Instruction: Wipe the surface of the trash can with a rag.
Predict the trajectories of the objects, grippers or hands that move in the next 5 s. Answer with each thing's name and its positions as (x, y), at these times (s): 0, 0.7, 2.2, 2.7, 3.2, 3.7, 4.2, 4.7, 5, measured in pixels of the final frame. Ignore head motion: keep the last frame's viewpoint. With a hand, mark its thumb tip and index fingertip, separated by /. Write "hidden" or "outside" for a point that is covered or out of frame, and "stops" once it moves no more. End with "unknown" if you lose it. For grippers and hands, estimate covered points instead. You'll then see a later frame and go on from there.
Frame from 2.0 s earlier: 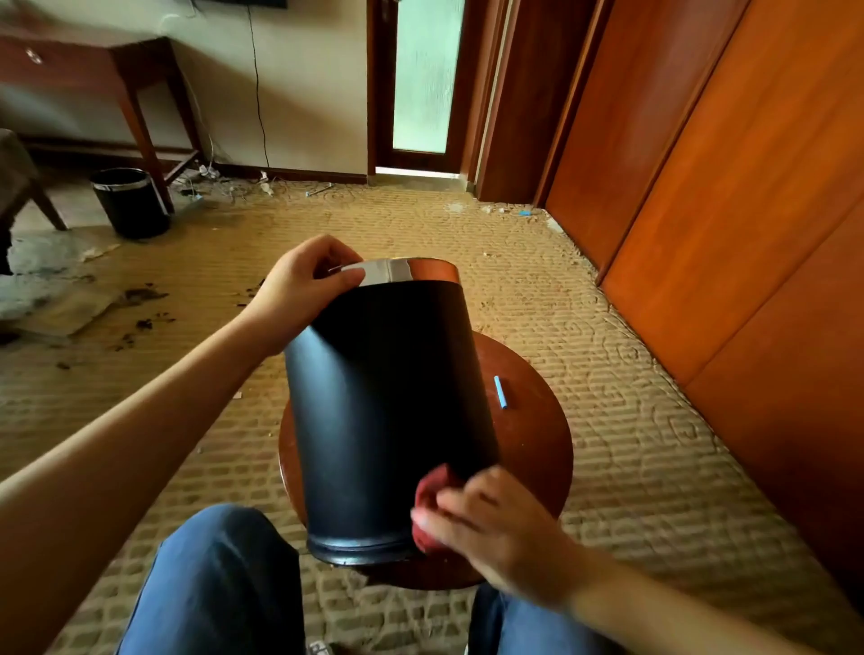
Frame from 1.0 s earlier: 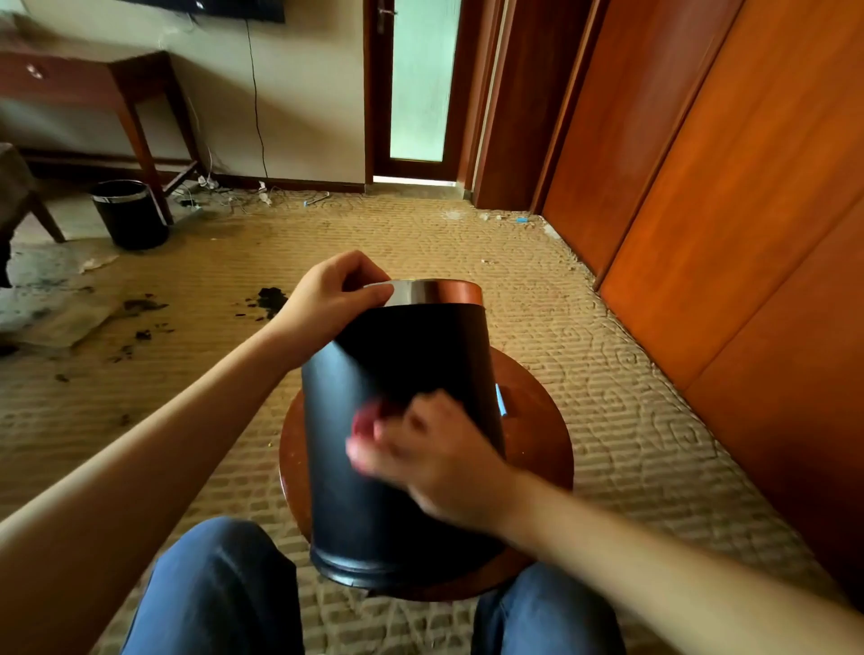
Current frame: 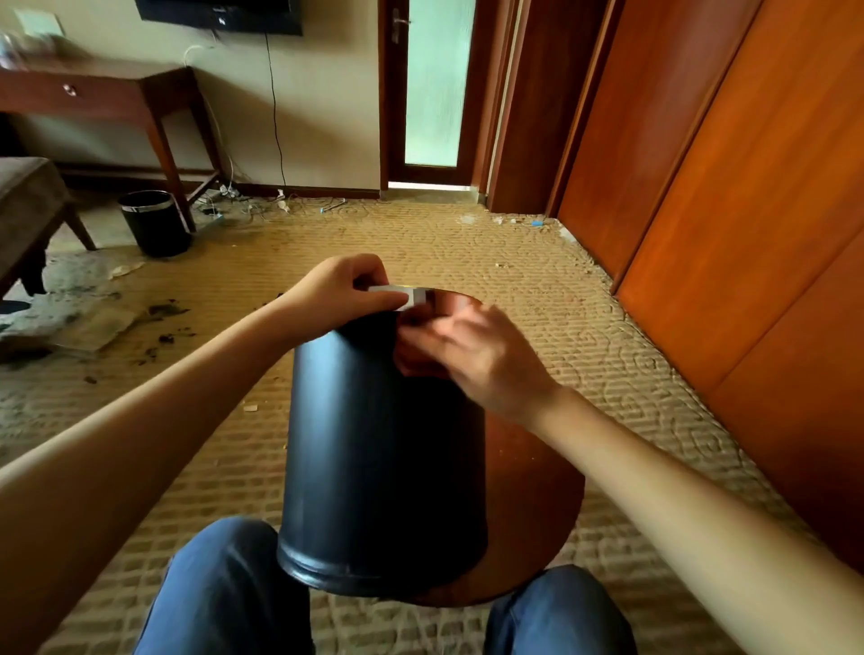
black trash can with metal rim: (387, 440) (414, 448) (408, 427) (402, 435) (402, 422) (373, 420) (377, 422) (366, 425) (394, 434)
red rag: (416, 348) (482, 341) (430, 306) (397, 333) (437, 366) (373, 440) (341, 468) (391, 523) (454, 304)
left hand: (405, 297)/(381, 299) (482, 301)/(447, 318) (420, 294)/(412, 291) (407, 282)/(405, 300) (412, 277)/(410, 287) (404, 280)/(383, 291) (407, 275)/(388, 296) (422, 287)/(402, 293) (438, 292)/(433, 300)
right hand: (444, 337)/(407, 318) (511, 334)/(480, 309) (462, 299)/(438, 295) (418, 330)/(395, 321) (469, 370)/(440, 357) (414, 439)/(382, 427) (382, 468)/(352, 463) (430, 515)/(409, 516) (495, 308)/(470, 295)

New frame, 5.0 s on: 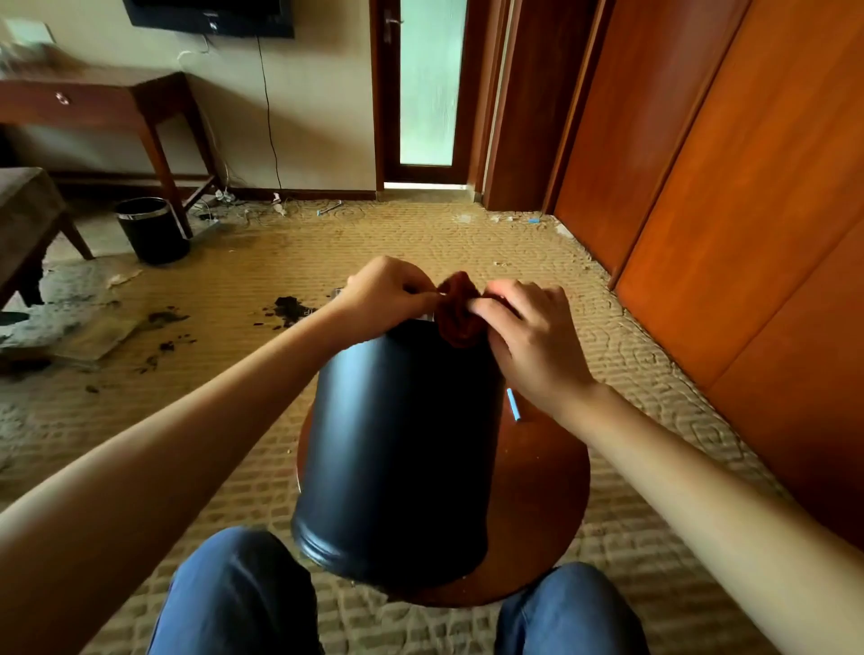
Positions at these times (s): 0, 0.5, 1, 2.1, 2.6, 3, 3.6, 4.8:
black trash can with metal rim: (401, 440) (379, 420) (380, 423) (413, 402) (402, 414) (398, 409) (380, 402) (365, 417)
red rag: (458, 311) (400, 329) (353, 386) (403, 438) (393, 353) (416, 334) (392, 312) (399, 322)
left hand: (441, 298)/(436, 306) (385, 281)/(379, 292) (392, 279)/(386, 290) (440, 282)/(422, 296) (433, 277)/(418, 298) (413, 272)/(405, 289) (387, 272)/(389, 272) (421, 275)/(382, 301)
right hand: (498, 314)/(473, 301) (447, 322)/(425, 316) (406, 361)/(385, 364) (443, 451)/(416, 435) (435, 361)/(409, 343) (460, 320)/(432, 305) (442, 305)/(413, 288) (452, 315)/(421, 299)

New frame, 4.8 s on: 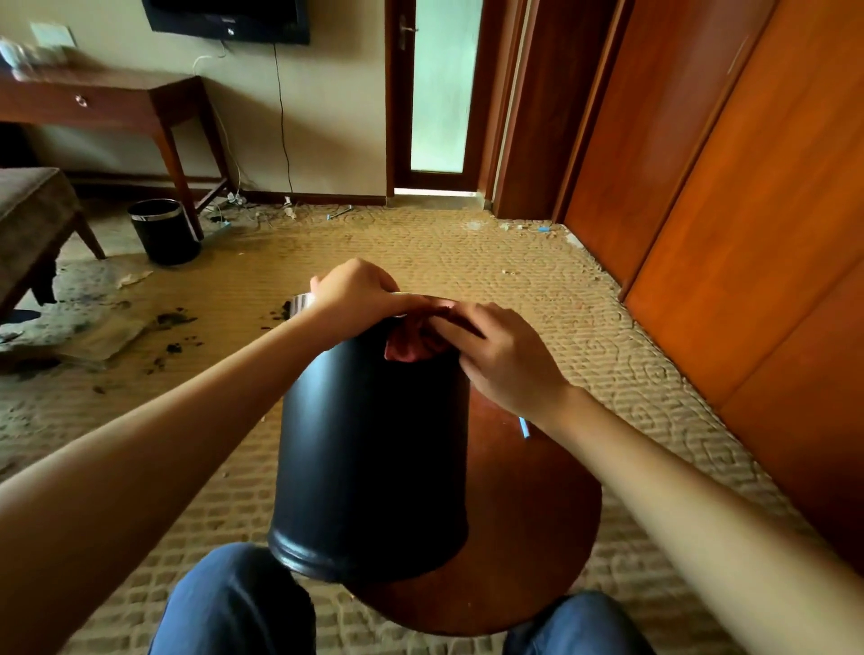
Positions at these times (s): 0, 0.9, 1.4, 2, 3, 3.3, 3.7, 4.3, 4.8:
black trash can with metal rim: (374, 438) (434, 424) (423, 418) (397, 421) (403, 429) (405, 443) (398, 448) (402, 443) (401, 438)
red rag: (412, 339) (442, 466) (450, 492) (430, 500) (430, 554) (381, 400) (455, 296) (467, 300) (484, 300)
left hand: (436, 292)/(394, 317) (440, 303)/(442, 288) (437, 302)/(428, 285) (410, 310)/(366, 300) (427, 315)/(388, 305) (425, 324)/(389, 311) (401, 322)/(375, 317) (408, 317)/(382, 312) (407, 319)/(383, 313)
right hand: (466, 334)/(435, 316) (471, 451)/(455, 437) (486, 474)/(465, 464) (471, 474)/(441, 464) (454, 534)/(440, 538) (419, 382)/(407, 371) (475, 296)/(470, 279) (481, 306)/(479, 295) (502, 306)/(500, 289)

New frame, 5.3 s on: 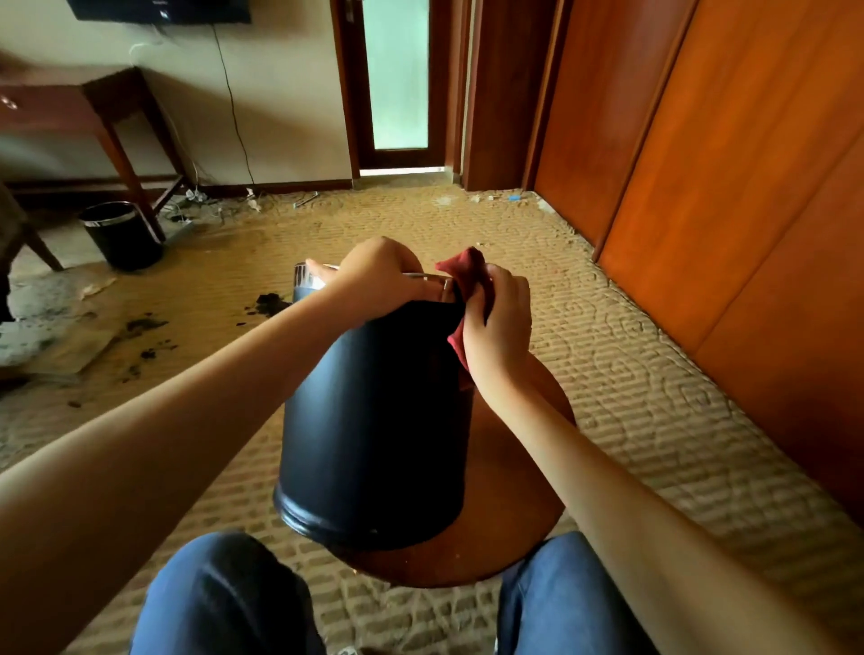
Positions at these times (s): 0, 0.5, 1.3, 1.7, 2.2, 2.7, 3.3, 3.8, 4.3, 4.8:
black trash can with metal rim: (378, 408) (422, 388) (396, 378) (392, 378) (385, 385) (389, 394) (372, 385) (377, 389) (362, 382) (357, 381)
red rag: (464, 286) (404, 319) (368, 513) (350, 363) (355, 335) (363, 341) (342, 378) (413, 529) (380, 459) (348, 372)
left hand: (453, 277)/(423, 291) (418, 271)/(417, 274) (401, 262)/(383, 267) (393, 258)/(375, 267) (386, 265)/(368, 272) (400, 274)/(387, 276) (353, 267)/(337, 275) (357, 271)/(341, 282) (340, 267)/(300, 289) (323, 263)/(302, 281)
right hand: (487, 284)/(483, 268) (439, 339)/(422, 321) (390, 498)/(379, 495) (380, 361)/(371, 361) (376, 329)/(372, 326) (379, 314)/(383, 301) (371, 367)/(360, 363) (433, 504)/(413, 509) (419, 448)/(399, 442) (392, 367)/(371, 355)

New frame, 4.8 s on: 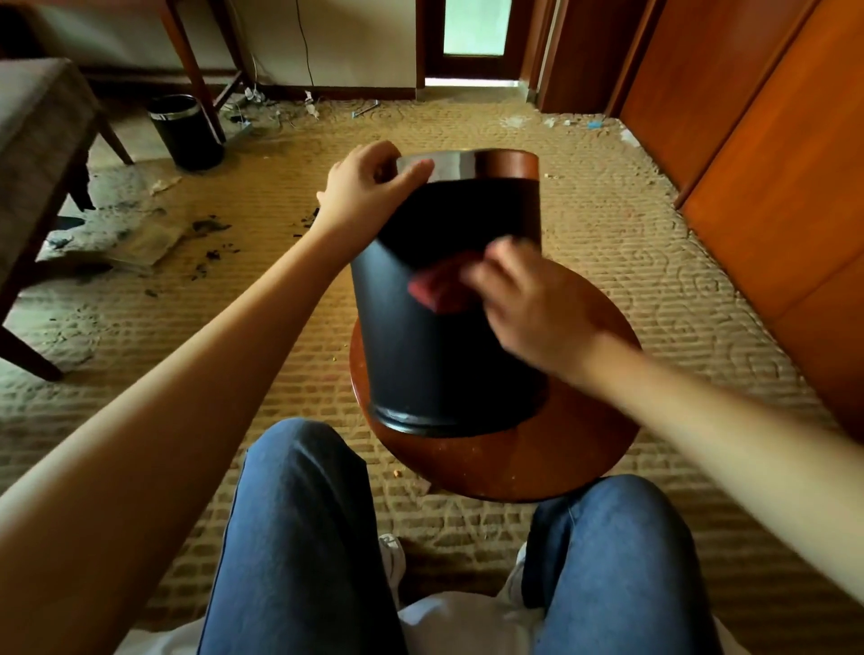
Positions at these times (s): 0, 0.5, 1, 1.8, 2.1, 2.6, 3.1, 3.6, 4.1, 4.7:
black trash can with metal rim: (448, 294) (445, 302) (435, 305) (424, 293) (459, 302) (525, 322) (516, 314) (510, 318) (499, 319) (482, 313)
red rag: (443, 284) (456, 204) (464, 201) (447, 381) (520, 412) (651, 260) (566, 190) (512, 402) (483, 445) (543, 415)
left hand: (432, 159)/(401, 180) (448, 167)/(403, 187) (449, 165)/(392, 183) (423, 149)/(393, 176) (534, 152)/(498, 171) (581, 167)/(533, 196) (547, 156)/(504, 185) (539, 174)/(497, 196) (513, 177)/(473, 204) (473, 165)/(467, 183)
right hand: (489, 284)/(468, 268) (497, 207)/(474, 183) (496, 181)/(485, 160) (488, 370)/(459, 365) (523, 396)/(515, 404) (659, 243)/(684, 216) (586, 190)/(595, 177) (518, 386)/(512, 376) (505, 435)/(491, 437) (573, 386)/(543, 392)

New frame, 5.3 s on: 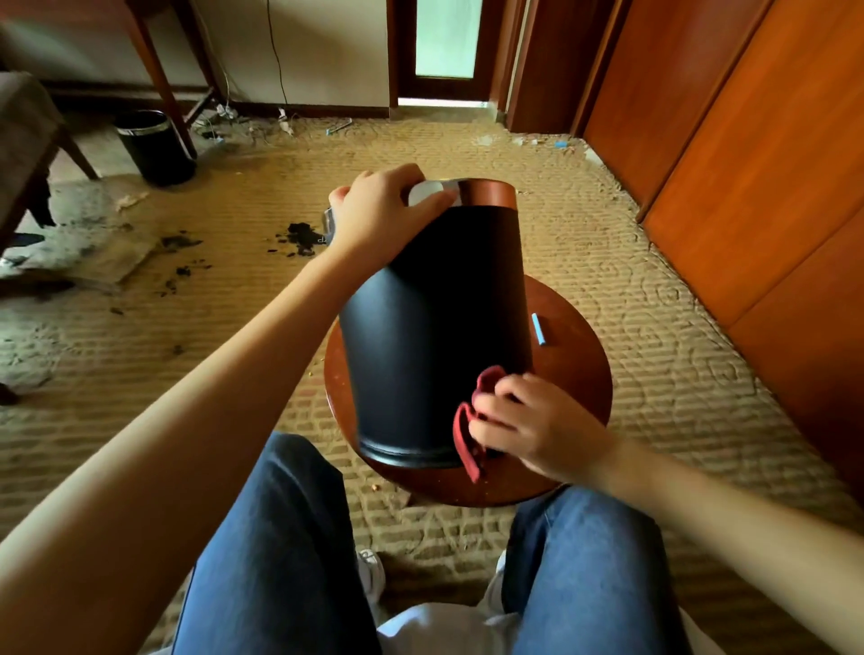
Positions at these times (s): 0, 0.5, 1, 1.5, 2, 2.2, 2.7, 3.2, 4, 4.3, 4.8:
black trash can with metal rim: (435, 324) (411, 319) (396, 320) (401, 320) (414, 317) (410, 320) (420, 337) (402, 329) (460, 331) (455, 318) (430, 319)
red rag: (473, 427) (449, 433) (440, 360) (424, 357) (414, 426) (430, 446) (448, 476) (444, 268) (539, 231) (522, 285) (471, 215)
left hand: (445, 177)/(419, 194) (429, 178)/(399, 196) (400, 185)/(360, 211) (409, 179)/(374, 205) (425, 175)/(391, 204) (420, 174)/(388, 203) (435, 188)/(395, 213) (404, 183)/(363, 209) (507, 191)/(465, 214) (481, 176)/(434, 203) (428, 175)/(375, 200)
right hand: (497, 405)/(470, 411) (471, 423)/(454, 429) (476, 355)/(451, 348) (456, 356)/(428, 350) (354, 464)/(358, 476) (446, 454)/(433, 461) (461, 466)/(453, 472) (483, 288)/(456, 265) (561, 205)/(562, 170) (543, 299)/(529, 272) (493, 206)/(476, 193)

